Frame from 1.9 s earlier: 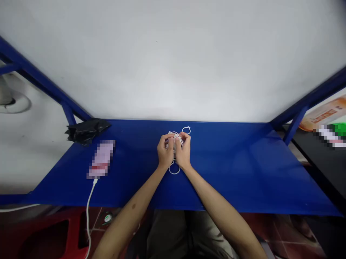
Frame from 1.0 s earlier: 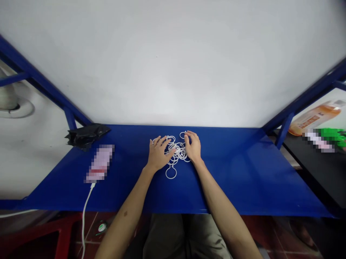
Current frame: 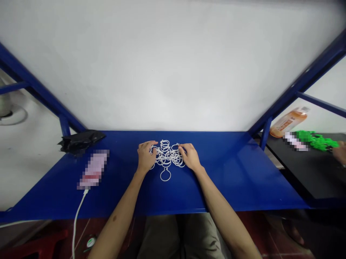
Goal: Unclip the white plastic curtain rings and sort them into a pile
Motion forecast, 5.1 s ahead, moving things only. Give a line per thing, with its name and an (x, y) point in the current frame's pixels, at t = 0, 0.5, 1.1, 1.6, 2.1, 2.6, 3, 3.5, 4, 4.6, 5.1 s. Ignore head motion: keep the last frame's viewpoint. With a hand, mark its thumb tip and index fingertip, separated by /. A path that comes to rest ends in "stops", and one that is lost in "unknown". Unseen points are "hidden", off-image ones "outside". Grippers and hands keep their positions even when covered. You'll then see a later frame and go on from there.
white plastic curtain ring: hidden hidden hidden hidden (193, 152) (196, 158) (192, 158) (195, 163) (207, 155) stops
left hand: (154, 148)/(158, 144) (167, 166)/(166, 151) (174, 160)/(175, 160) (171, 156)/(171, 159) (189, 153)/(188, 150) (191, 154)/(189, 146) (187, 151)/(188, 153) (189, 156)/(190, 161) (174, 150)/(179, 150) (170, 149)/(177, 148) (173, 150)/(180, 150)
right hand: (179, 148)/(177, 147) (199, 154)/(197, 154) (209, 163)/(206, 164) (197, 153)/(196, 153) (196, 153)/(195, 148) (197, 153)/(196, 151) (195, 156)/(193, 153) (195, 159)/(192, 161) (207, 148)/(204, 149) (184, 169)/(181, 162) (188, 167)/(187, 165)

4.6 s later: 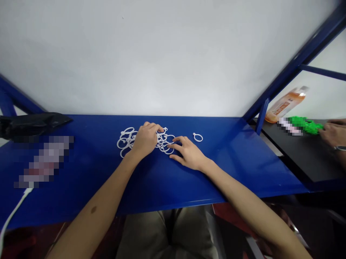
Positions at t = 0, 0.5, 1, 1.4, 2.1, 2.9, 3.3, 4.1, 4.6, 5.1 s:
white plastic curtain ring: (170, 139) (170, 139) (176, 140) (178, 142) (175, 146) (176, 149) (186, 140) (193, 138) (198, 136) (198, 136)
white plastic curtain ring: (168, 149) (170, 149) (171, 150) (171, 150) (171, 150) (171, 150) (171, 150) (176, 154) (180, 144) (180, 149)
left hand: (154, 133)/(163, 133) (158, 134)/(166, 135) (170, 137)/(173, 136) (173, 139)/(177, 137) (172, 137)/(175, 133) (172, 140)/(177, 139) (172, 141)/(175, 140) (175, 149)/(175, 151) (171, 141)/(176, 138) (175, 141)/(175, 138)
right hand: (170, 156)/(167, 148) (175, 153)/(175, 151) (177, 147)/(176, 137) (181, 141)/(179, 137) (179, 144)/(177, 145) (178, 147)/(176, 149) (188, 136)/(184, 135) (184, 141)/(182, 141) (184, 141)/(181, 138) (181, 146)/(181, 148)

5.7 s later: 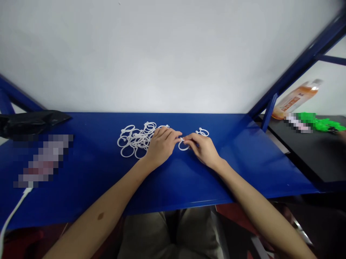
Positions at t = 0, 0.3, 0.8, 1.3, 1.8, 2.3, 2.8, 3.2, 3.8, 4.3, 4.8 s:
white plastic curtain ring: (183, 144) (201, 135) (201, 135) (201, 135) hidden hidden hidden hidden hidden hidden hidden
white plastic curtain ring: hidden (173, 137) (177, 141) (183, 136) (185, 141) (182, 147) (181, 150) (190, 141) (201, 135) stops
left hand: (179, 138)/(180, 136) (175, 140)/(174, 136) (176, 144)/(175, 146) (176, 139)/(180, 142) (180, 140)/(183, 134) (177, 139)/(179, 136) (177, 139)/(180, 140) (182, 142)/(181, 138) (179, 146)/(182, 138) (181, 149)/(182, 146) (182, 145)/(183, 144)
right hand: (185, 141)/(183, 143) (206, 126)/(204, 123) (210, 128)/(208, 129) (208, 124)/(207, 124) (188, 137)/(185, 136) (183, 144)/(183, 147) (184, 146)/(181, 148) (190, 136)/(185, 138) (208, 125)/(206, 123) (205, 125)/(202, 123) (202, 124)/(204, 120)

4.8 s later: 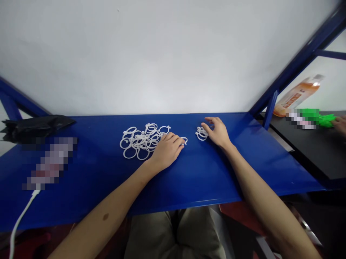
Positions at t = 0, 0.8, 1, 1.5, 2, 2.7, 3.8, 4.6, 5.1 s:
white plastic curtain ring: (183, 142) (184, 146) (183, 149) (202, 128) (200, 131) hidden hidden hidden hidden
white plastic curtain ring: hidden hidden hidden hidden hidden hidden (186, 138) (179, 149) (179, 150)
left hand: (184, 145)/(184, 144) (176, 136)/(177, 139) (176, 138)/(177, 142) (176, 137)/(175, 138) (179, 143)/(177, 142) (178, 148)/(171, 142) (182, 139)/(182, 128) (173, 140)/(174, 131) (175, 139)/(177, 134)
right hand: (202, 124)/(204, 119) (185, 144)/(180, 143) (185, 147)/(179, 145) (205, 126)/(205, 123) (201, 127)/(202, 126) (197, 129)/(195, 129) (188, 138)/(185, 135) (181, 148)/(179, 148) (182, 148)/(179, 148)

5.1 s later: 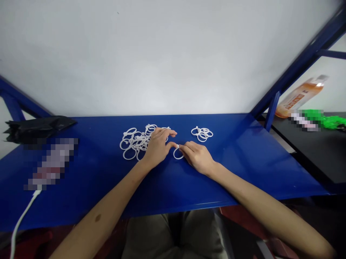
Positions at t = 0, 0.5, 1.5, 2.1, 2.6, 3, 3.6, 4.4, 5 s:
white plastic curtain ring: (178, 152) (202, 129) hidden hidden hidden hidden hidden hidden hidden
white plastic curtain ring: hidden (168, 133) (179, 142) (181, 145) (181, 145) (180, 142) (181, 150) (208, 125) (205, 128)
left hand: (174, 141)/(176, 135) (174, 141)/(175, 134) (177, 142)/(183, 135) (179, 144)/(185, 136) (183, 148)/(183, 137) (176, 139)/(177, 140) (175, 140)/(176, 143) (169, 142)/(172, 143) (175, 141)/(178, 137)
right hand: (181, 150)/(179, 150) (206, 125)/(203, 125) (203, 128)/(201, 130) (184, 148)/(183, 146) (188, 142)/(183, 141) (184, 140)/(184, 139) (183, 146)/(182, 149) (208, 122)/(207, 120) (205, 123)/(203, 123)

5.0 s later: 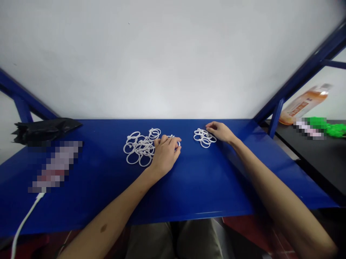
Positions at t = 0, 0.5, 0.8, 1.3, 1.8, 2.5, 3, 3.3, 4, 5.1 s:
white plastic curtain ring: (177, 143) (185, 149) (190, 158) (193, 152) (188, 147) (190, 163) (196, 152) (210, 139) (209, 143) hidden
white plastic curtain ring: hidden hidden hidden hidden hidden hidden (178, 150) (177, 150) (177, 147) (189, 161)
left hand: (179, 146)/(182, 142) (185, 146)/(186, 141) (186, 149)/(190, 148) (188, 154)/(188, 154) (182, 149)/(186, 149) (187, 155)/(188, 158) (187, 152)/(184, 147) (179, 151)/(177, 148) (178, 148)/(179, 148) (190, 155)/(182, 153)
right hand: (208, 129)/(206, 128) (183, 157)/(181, 141) (190, 152)/(189, 152) (192, 151)/(190, 151) (192, 147)/(191, 143) (190, 160)/(190, 162) (197, 146)/(192, 147) (213, 136)/(210, 135) (213, 137)/(210, 135) (191, 157)/(189, 160)

